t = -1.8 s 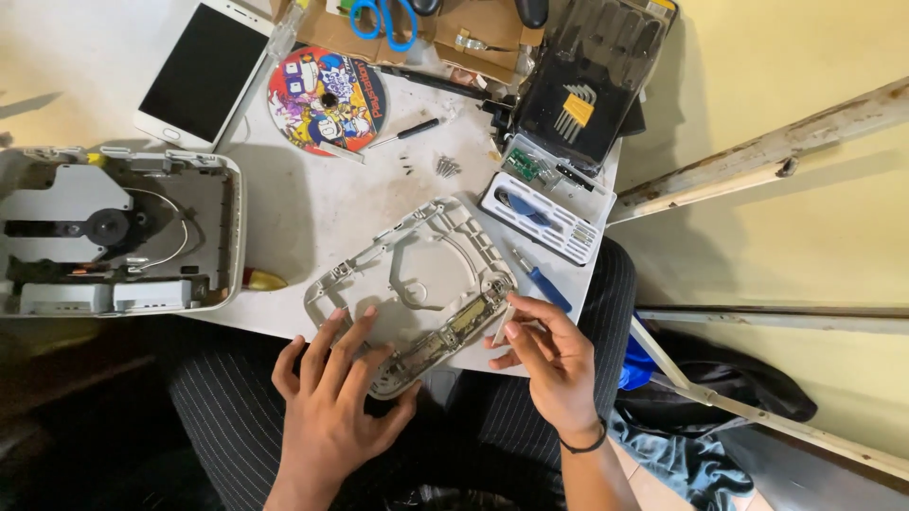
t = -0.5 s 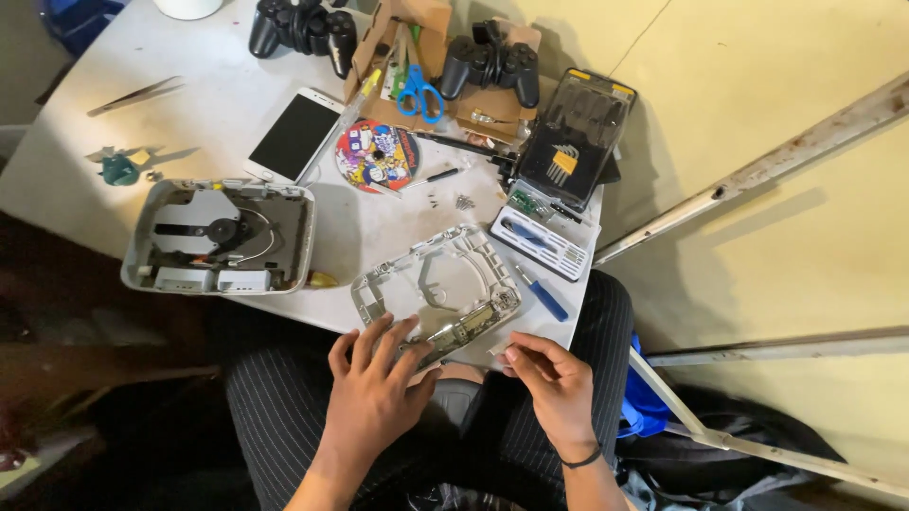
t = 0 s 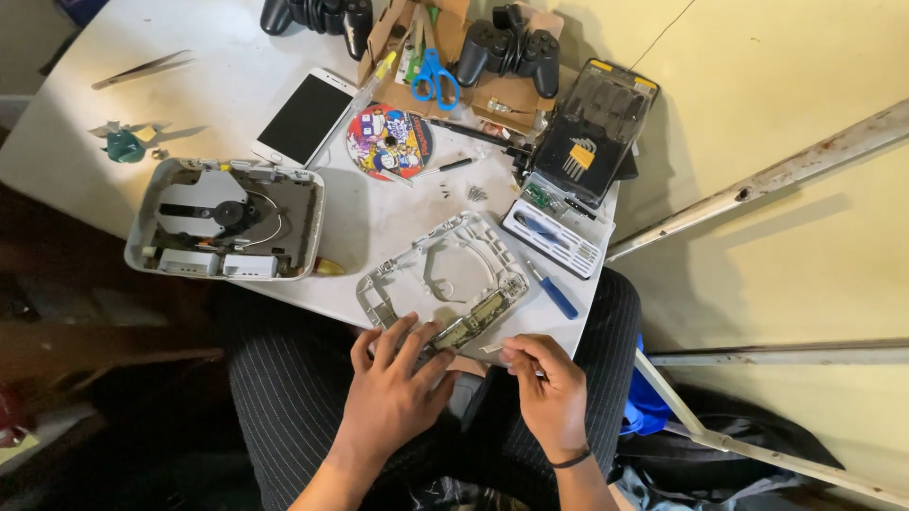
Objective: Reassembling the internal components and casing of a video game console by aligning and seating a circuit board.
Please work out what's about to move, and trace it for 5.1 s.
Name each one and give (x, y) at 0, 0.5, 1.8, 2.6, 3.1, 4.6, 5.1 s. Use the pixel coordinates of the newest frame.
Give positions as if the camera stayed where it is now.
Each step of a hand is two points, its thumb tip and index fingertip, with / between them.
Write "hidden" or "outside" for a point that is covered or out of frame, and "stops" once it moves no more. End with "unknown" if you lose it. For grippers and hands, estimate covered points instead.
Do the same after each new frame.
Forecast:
thin metal wire spring: (491, 349) (485, 357) (488, 330) (492, 325) (489, 321) (446, 330) (437, 338)
left hand: (455, 368)/(447, 354) (462, 373)/(454, 338) (465, 371)/(465, 349) (465, 373)/(466, 351) (462, 373)/(465, 355) (425, 360)/(437, 334) (430, 362)/(437, 332)
right hand: (515, 352)/(506, 344) (488, 357)/(502, 348) (488, 331)/(503, 334) (492, 328)/(507, 331) (488, 328)/(499, 326) (474, 335)/(456, 330) (459, 340)/(449, 336)

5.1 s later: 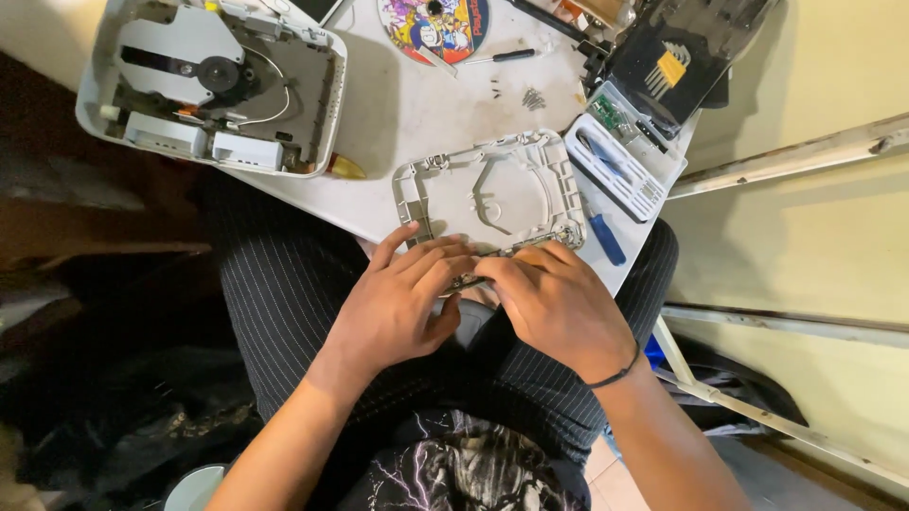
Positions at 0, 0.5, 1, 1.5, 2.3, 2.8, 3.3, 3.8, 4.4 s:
thin metal wire spring: (470, 273) (470, 273) (475, 271) (480, 275) (498, 264) hidden hidden hidden hidden
left hand: (458, 298)/(473, 267) (456, 298)/(473, 265) (458, 295)/(473, 267) (464, 284)/(470, 277) (478, 283)/(466, 287) (470, 284)/(465, 282) stops
right hand: (496, 279)/(486, 272) (498, 278)/(482, 271) (500, 281)/(485, 268) (496, 288)/(489, 278) (513, 283)/(504, 255) (509, 283)/(483, 262) (500, 284)/(496, 270) stops

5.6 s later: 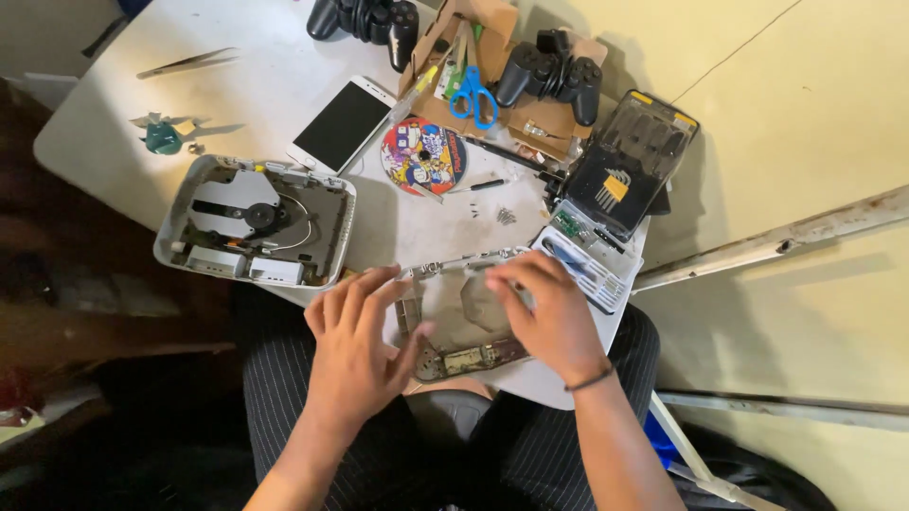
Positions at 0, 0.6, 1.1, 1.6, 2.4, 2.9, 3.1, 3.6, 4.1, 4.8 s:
small white plastic piece: (430, 194) (426, 195) (529, 147) (518, 153) (504, 176) stops
left hand: (430, 328)/(408, 286) (413, 347)/(402, 302) (412, 358)/(401, 309) (416, 373)/(400, 311) (408, 366)/(399, 318) (407, 378)/(398, 316) (408, 375)/(396, 325) (444, 376)/(434, 360) (440, 367)/(439, 358) (448, 371)/(435, 356)
right hand: (491, 286)/(490, 279) (433, 200)/(434, 201) (539, 158)/(537, 150) (524, 164)/(518, 173) (537, 227)/(530, 220) (554, 331)/(546, 313) (546, 338)/(542, 320) (529, 352)/(528, 336) (534, 344)/(530, 334) (531, 341)/(531, 329)

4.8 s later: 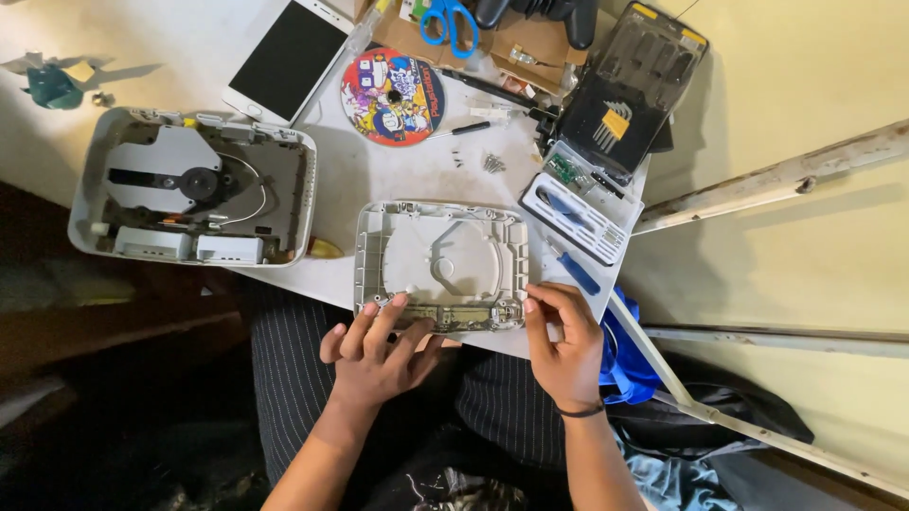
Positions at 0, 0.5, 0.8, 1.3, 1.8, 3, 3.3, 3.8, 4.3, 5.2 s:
right hand: (529, 301)/(529, 289) (531, 306)/(532, 292) (503, 341)/(484, 332) (501, 326)/(487, 326) (509, 339)/(498, 334) (503, 317)/(520, 318) (504, 315)/(519, 319) (507, 319)/(510, 313) (514, 322)/(513, 317) (503, 323)/(502, 321)

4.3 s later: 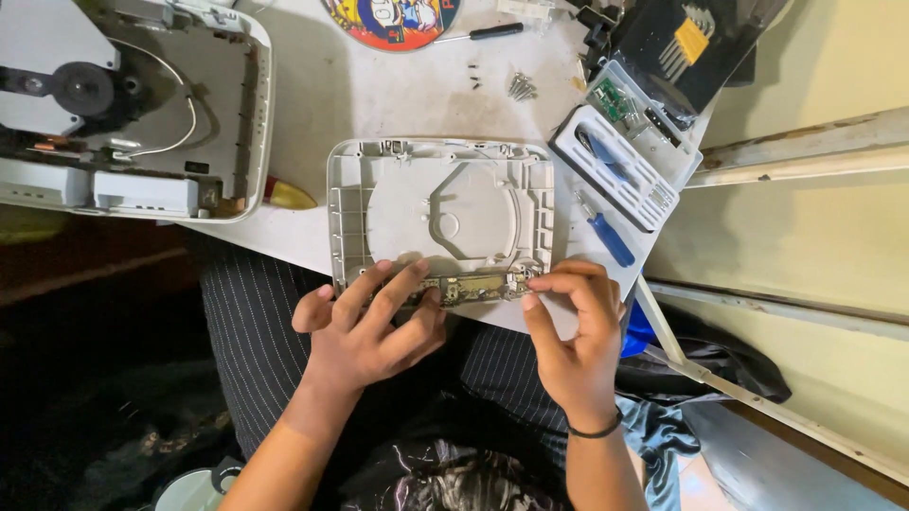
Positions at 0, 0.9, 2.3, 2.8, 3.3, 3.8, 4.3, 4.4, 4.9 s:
gray plastic console top shell: (442, 221) (444, 218) (446, 222) (445, 221) (448, 221) (451, 224) (450, 227) (448, 227) (436, 242)
tiny black screw: (476, 85) (476, 85) (476, 85) (476, 85) (476, 85) (476, 85) (476, 85) (476, 85) (512, 148)
left hand: (438, 299)/(429, 300) (439, 304)/(433, 302) (491, 301)/(479, 300) (490, 304)/(477, 303) (483, 305)/(480, 307) (487, 305)/(484, 308) (485, 311)/(488, 305) (489, 316)/(486, 305) (387, 315)/(355, 290)
right hand: (531, 295)/(530, 290) (519, 298)/(518, 296) (523, 311)/(527, 303) (518, 311)/(526, 309) (524, 307)/(523, 302) (565, 287)/(578, 274) (500, 80)/(489, 73) (496, 79)/(487, 82) (479, 72)/(492, 83)

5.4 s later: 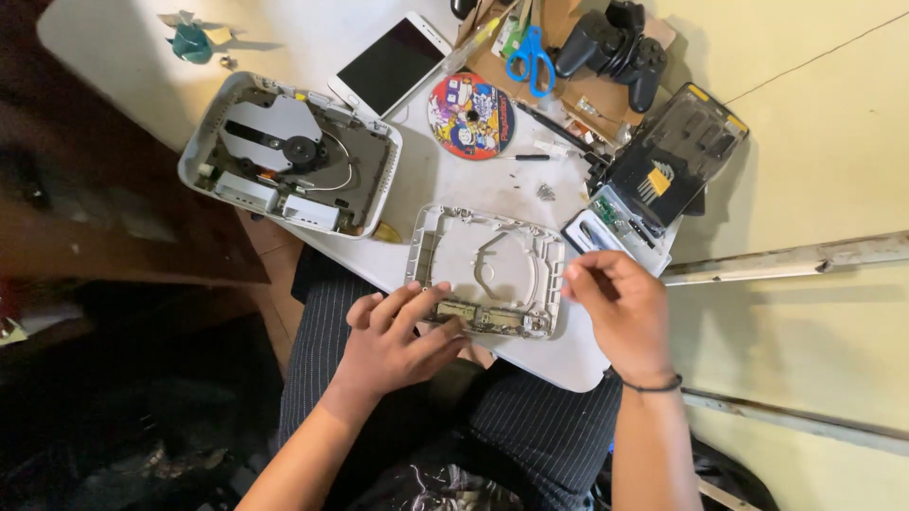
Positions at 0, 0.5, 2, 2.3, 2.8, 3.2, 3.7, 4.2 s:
gray plastic console top shell: (484, 273) (485, 270) (477, 261) stops
tiny black screw: (565, 275) (532, 355) (487, 321) stops
right hand: (573, 273)/(571, 269) (540, 356)/(539, 352) (491, 332)/(528, 315) (489, 331)/(527, 314) (489, 334)/(529, 318) (489, 330)/(526, 315) stops

